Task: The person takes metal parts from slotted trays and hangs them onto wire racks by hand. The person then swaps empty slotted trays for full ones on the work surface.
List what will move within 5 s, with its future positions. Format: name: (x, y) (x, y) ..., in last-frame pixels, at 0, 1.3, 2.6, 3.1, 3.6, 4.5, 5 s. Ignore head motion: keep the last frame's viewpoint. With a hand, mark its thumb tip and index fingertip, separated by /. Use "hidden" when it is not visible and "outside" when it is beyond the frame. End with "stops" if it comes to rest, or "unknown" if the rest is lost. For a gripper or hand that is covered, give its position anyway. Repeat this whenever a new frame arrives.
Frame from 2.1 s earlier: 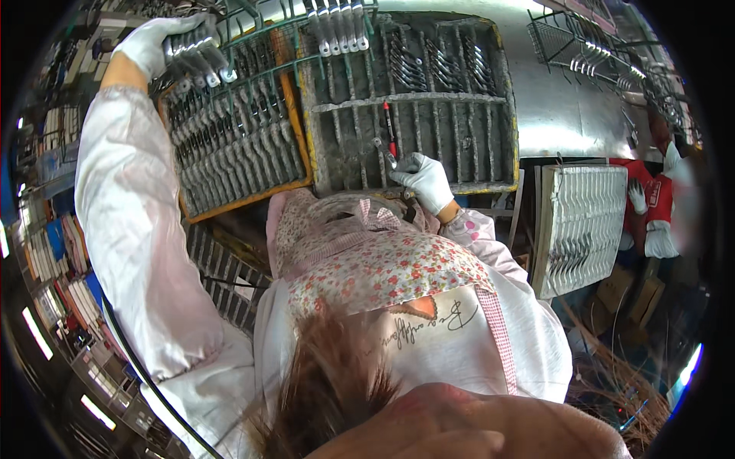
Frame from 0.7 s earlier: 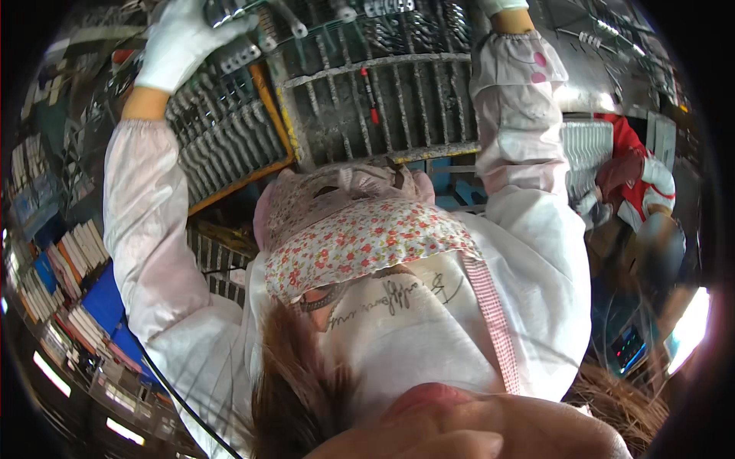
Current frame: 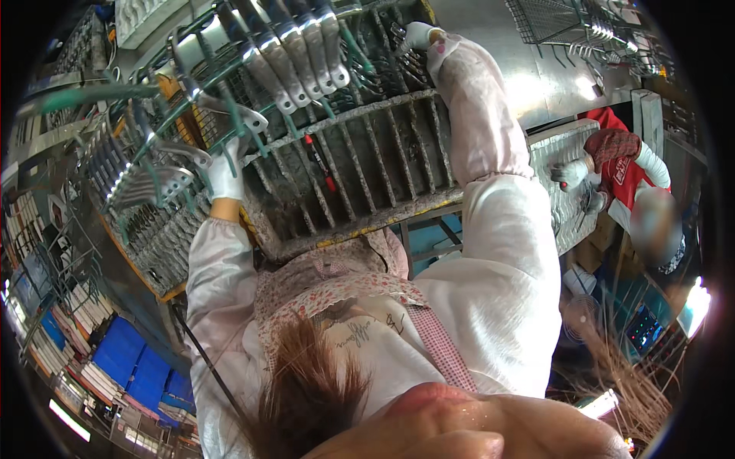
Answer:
bunch of shiny metal handles: hidden (319, 149) (77, 380) (70, 284) (70, 290) (88, 256) (88, 256)
left hand: (229, 149)/(226, 143) (290, 118)/(337, 116) (79, 364)/(67, 335) (38, 259)/(41, 249) (37, 252)/(41, 245) (33, 256)/(45, 267) (56, 224)/(60, 219)
right hand: (388, 51)/(395, 39) (409, 82)/(408, 70) (274, 218)/(278, 203) (318, 211)/(326, 204) (307, 210)/(316, 202) (310, 211)/(320, 205) (314, 214)/(323, 206)

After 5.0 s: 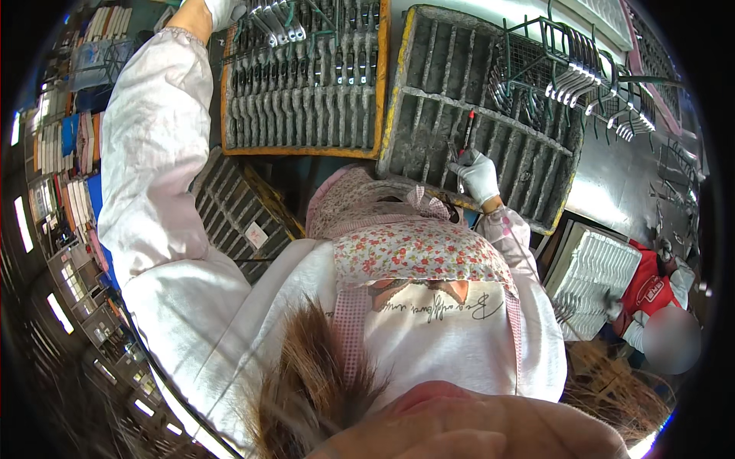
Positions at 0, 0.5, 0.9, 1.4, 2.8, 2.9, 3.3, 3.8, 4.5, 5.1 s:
bunch of shiny metal handles: hidden hidden hidden (429, 132) (458, 93) (453, 91) (450, 114) (413, 114) (210, 25) (251, 24)
left hand: outside outside (243, 14)/(237, 14) (424, 141)/(433, 124) (484, 99)/(491, 100) (483, 102)/(486, 103) (449, 100)/(464, 99) (392, 95)/(419, 99) (207, 0)/(214, 1) outside
right hand: (448, 162)/(457, 161) (457, 161)/(465, 159) (458, 161)/(464, 156) (444, 146)/(454, 139) (522, 116)/(528, 118) (519, 114)/(525, 116) (482, 92)/(494, 89) (505, 64)/(511, 64) (489, 120)/(493, 116) (498, 147)/(502, 144)

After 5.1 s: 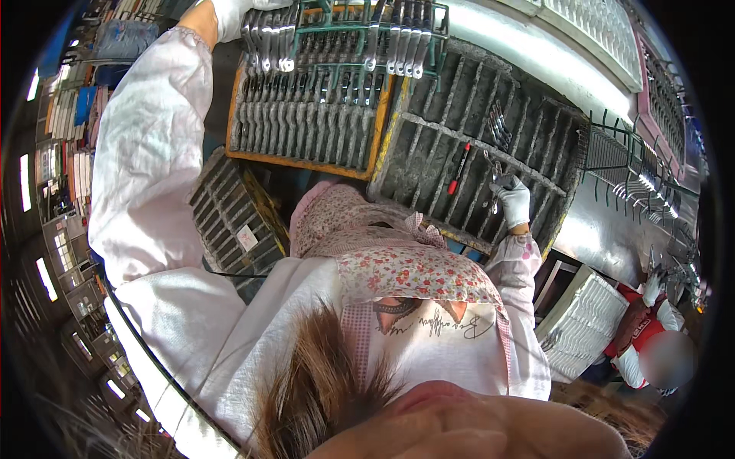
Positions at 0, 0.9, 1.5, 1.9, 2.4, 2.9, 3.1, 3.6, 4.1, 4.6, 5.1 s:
bunch of shiny metal handles: (270, 34) (313, 35) (347, 44) (382, 38) (382, 38) (382, 38) (382, 38) (382, 38) hidden hidden hidden
bunch of shiny metal handles: hidden hidden hidden hidden (501, 123) (475, 156) (455, 178) (312, 77) (346, 54) (341, 86) (341, 86)
bunch of shiny metal handles: hidden hidden hidden hidden (304, 129) (457, 187) (431, 190) (357, 166) (332, 142) (368, 145) (345, 138)
left hand: (281, 3)/(284, 8) outside outside outside (297, 99)/(301, 91) (455, 157)/(465, 157) (442, 152)/(459, 165) (359, 138)/(376, 146) (330, 129)/(359, 126) (363, 116)/(393, 125) (327, 104)/(349, 107)
right hand: (492, 184)/(496, 182) (524, 155)/(535, 148) (444, 32)/(445, 31) (560, 103)/(574, 101) (494, 141)/(497, 132) (460, 175)/(469, 172) (444, 181)/(455, 176) (437, 112)/(468, 125) (470, 60)/(492, 57) (362, 171)/(371, 160) (365, 154)/(373, 135)

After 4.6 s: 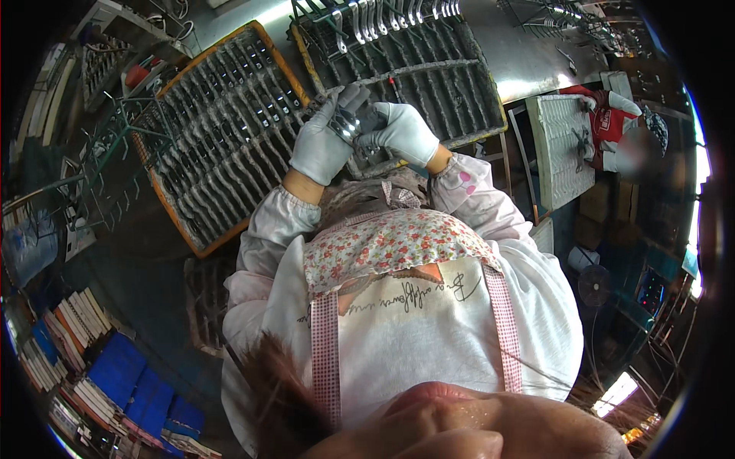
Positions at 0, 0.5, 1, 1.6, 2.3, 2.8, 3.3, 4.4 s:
bunch of shiny metal handles: (348, 117) (323, 127) (139, 204) (424, 96) (499, 55) (489, 62) (525, 37) (529, 44)
left hand: (327, 97)/(354, 88) (288, 110)/(306, 101) (153, 195)/(150, 183) (427, 99)/(437, 97) (506, 53)/(508, 59) (498, 60)/(498, 70) (529, 53)/(529, 31) (535, 61)/(537, 28)
right hand: (360, 141)/(359, 128) (351, 126)/(343, 109) (402, 134)/(400, 124) (440, 123)/(443, 115) (580, 50)/(580, 44) (582, 11)/(581, 7) (550, 50)/(549, 46) (543, 57)/(546, 53)

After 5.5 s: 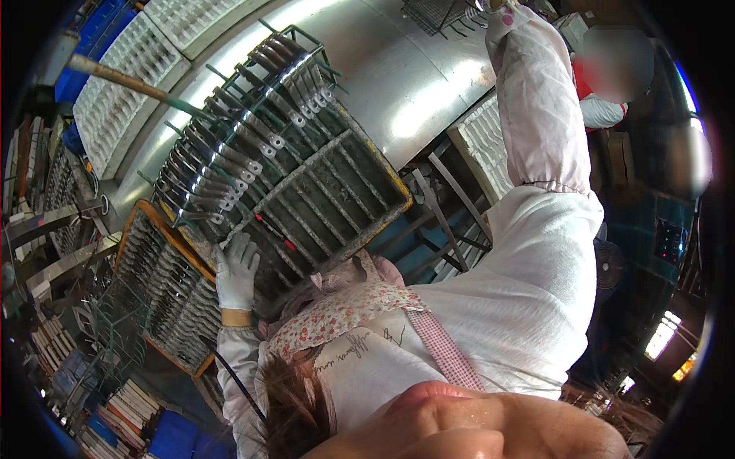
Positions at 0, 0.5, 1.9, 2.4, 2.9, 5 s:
dark slotted tray with worn yellow rim: (287, 184) (282, 188) (254, 211) (241, 348) (265, 416) (224, 410)
orange-rimmed slotted tray: (170, 293) (170, 293) (170, 293) (170, 293) (170, 293) (205, 265)
red and black marker: (274, 232) (274, 232) (287, 254) (263, 288) (270, 206) hidden
left hand: (212, 250)/(238, 233) (210, 262)/(228, 249) (286, 321)/(287, 319) (338, 409)/(332, 403) (316, 391)/(316, 392) (213, 326)/(215, 327)
right hand: outside outside (277, 255)/(279, 248) (265, 292)/(255, 285) (277, 208)/(265, 204) (267, 170)/(274, 167)

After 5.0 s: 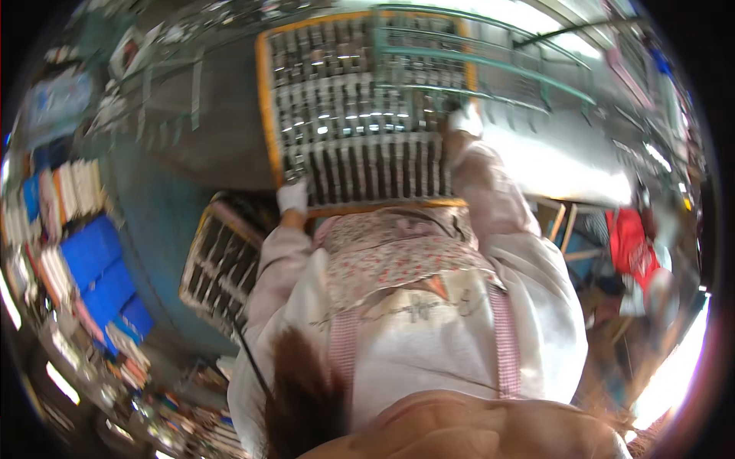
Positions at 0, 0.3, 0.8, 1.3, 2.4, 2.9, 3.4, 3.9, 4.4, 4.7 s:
orange-rimmed slotted tray: (367, 112) (382, 113) stops
bunch of shiny metal handles: hidden hidden hidden hidden (399, 100) (513, 145) (536, 135) (535, 135) (540, 146) (520, 129)
bunch of shiny metal handles: hidden hidden hidden hidden (573, 199) (602, 156) (601, 152) (601, 156) stops
left hand: (318, 170)/(314, 173) (377, 159)/(375, 150) (446, 60)/(432, 48) (392, 115)/(384, 119) (421, 100)/(403, 113) (533, 173)/(530, 161) (553, 159)/(547, 154) (552, 157)/(545, 147) (566, 150)/(547, 178) (551, 126)/(535, 144)
right hand: (481, 106)/(486, 110) (467, 138)/(470, 130) (527, 74)/(524, 74) (448, 112)/(451, 105) (565, 206)/(564, 195) (599, 164)/(597, 154) (600, 162)/(595, 153) (600, 166)/(595, 160) stops

